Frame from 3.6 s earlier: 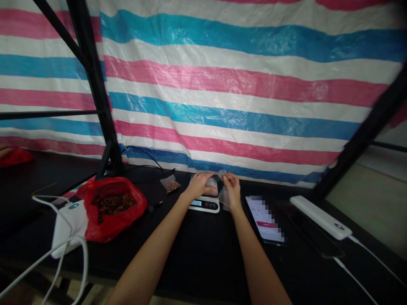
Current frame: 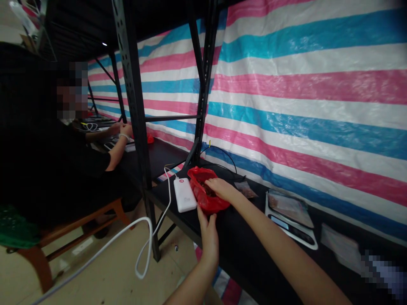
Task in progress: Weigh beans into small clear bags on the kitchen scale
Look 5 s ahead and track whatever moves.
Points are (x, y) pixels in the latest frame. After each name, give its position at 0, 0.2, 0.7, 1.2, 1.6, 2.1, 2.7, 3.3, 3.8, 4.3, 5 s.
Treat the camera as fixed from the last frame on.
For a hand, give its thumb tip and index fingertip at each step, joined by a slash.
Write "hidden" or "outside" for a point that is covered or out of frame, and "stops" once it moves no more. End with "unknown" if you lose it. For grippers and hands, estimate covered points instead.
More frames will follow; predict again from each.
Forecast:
small clear plastic scoop cup: (228, 191) (222, 189) (210, 186) (252, 187) (323, 209) (309, 203) (315, 202) (318, 204) (321, 206) (323, 204) (336, 208)
small clear zip bag: (289, 207) (289, 207) (289, 207) (289, 207) (289, 207) (287, 200) (295, 200) (297, 201) (297, 203) (296, 199) (293, 208)
left hand: (211, 212)/(199, 200) (212, 207)/(199, 196) (215, 210)/(198, 198) (244, 214)/(232, 194) (303, 214)/(297, 195) (304, 210)/(299, 194) (314, 211)/(308, 194) (316, 214)/(313, 200) (315, 216)/(311, 201) (307, 208)/(302, 193) (281, 187)/(280, 181)
right hand: (210, 188)/(204, 186) (215, 192)/(205, 188) (213, 193)/(209, 185) (255, 192)/(254, 182) (325, 212)/(331, 209) (319, 207)/(318, 201) (329, 207)/(321, 200) (333, 210)/(329, 200) (331, 211)/(323, 200) (325, 208)/(331, 205) (346, 213)/(347, 204)

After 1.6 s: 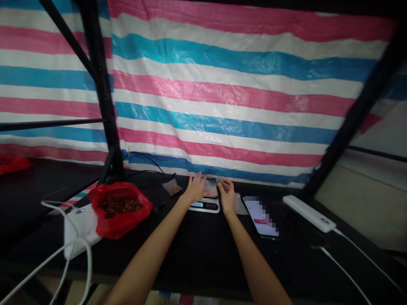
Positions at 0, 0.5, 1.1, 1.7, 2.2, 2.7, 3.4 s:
left hand: (211, 191)/(207, 177) (211, 188)/(208, 177) (213, 186)/(210, 174) (214, 188)/(213, 178) (214, 190)/(212, 179) (210, 185)/(208, 175) (194, 175)/(194, 171)
right hand: (220, 183)/(224, 180) (216, 182)/(217, 177) (219, 180)/(217, 176) (220, 181)/(219, 174) (219, 182)/(216, 176) (217, 181)/(221, 177) (227, 180)/(229, 173)

